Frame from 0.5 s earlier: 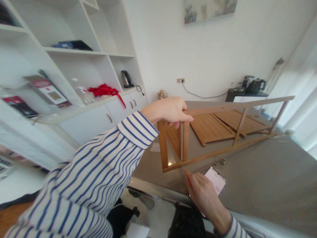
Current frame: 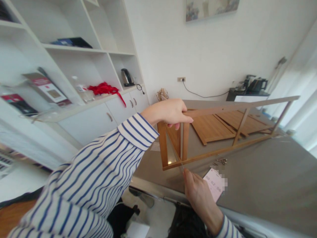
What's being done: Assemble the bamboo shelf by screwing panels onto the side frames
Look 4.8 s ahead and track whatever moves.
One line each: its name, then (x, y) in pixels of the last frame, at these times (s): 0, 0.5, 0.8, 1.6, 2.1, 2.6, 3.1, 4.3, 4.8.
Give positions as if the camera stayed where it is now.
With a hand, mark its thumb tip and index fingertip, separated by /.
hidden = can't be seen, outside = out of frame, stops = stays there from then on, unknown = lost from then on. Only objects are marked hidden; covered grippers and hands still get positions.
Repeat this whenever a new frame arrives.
small metal hex key: (183, 169) (183, 168) (183, 171) (200, 171) (200, 163) (187, 136) (183, 132) (182, 133) (180, 131)
left hand: (193, 124)/(182, 125) (192, 124)/(182, 125) (191, 125)/(181, 126) (189, 132)/(178, 133) (177, 134)/(181, 123) (179, 133)/(181, 129) stops
right hand: (189, 177)/(184, 175) (188, 176)/(185, 172) (188, 178)/(186, 177) (204, 180)/(202, 176) (206, 173)/(202, 168) (190, 144)/(189, 140) (185, 142)/(184, 136) (182, 136)/(180, 139) (181, 141)/(177, 139)

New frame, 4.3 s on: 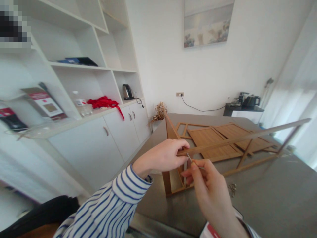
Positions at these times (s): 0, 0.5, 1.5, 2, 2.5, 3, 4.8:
left hand: (186, 158)/(188, 155) (188, 158)/(189, 156) (187, 158)/(188, 157) (186, 158)/(188, 156) (189, 161)/(192, 149) (180, 160)/(184, 138) (193, 152)/(186, 152)
right hand: (193, 165)/(189, 168) (192, 173)/(187, 169) (188, 171)/(186, 167) (197, 166)/(189, 168) (195, 171)/(189, 167) (196, 169)/(190, 165) unknown

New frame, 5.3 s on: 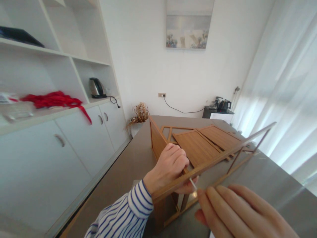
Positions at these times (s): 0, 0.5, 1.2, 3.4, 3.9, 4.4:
small metal hex key: hidden (194, 187) (195, 186) hidden hidden (199, 191)

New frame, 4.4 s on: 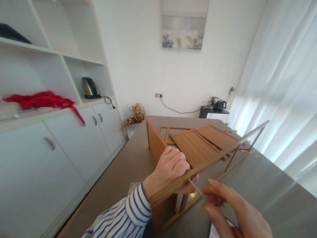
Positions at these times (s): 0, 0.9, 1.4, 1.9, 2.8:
small metal hex key: (199, 190) (193, 185) (195, 187) (197, 189) (194, 187)
right hand: (209, 206)/(203, 190) (214, 203)/(200, 198) unknown

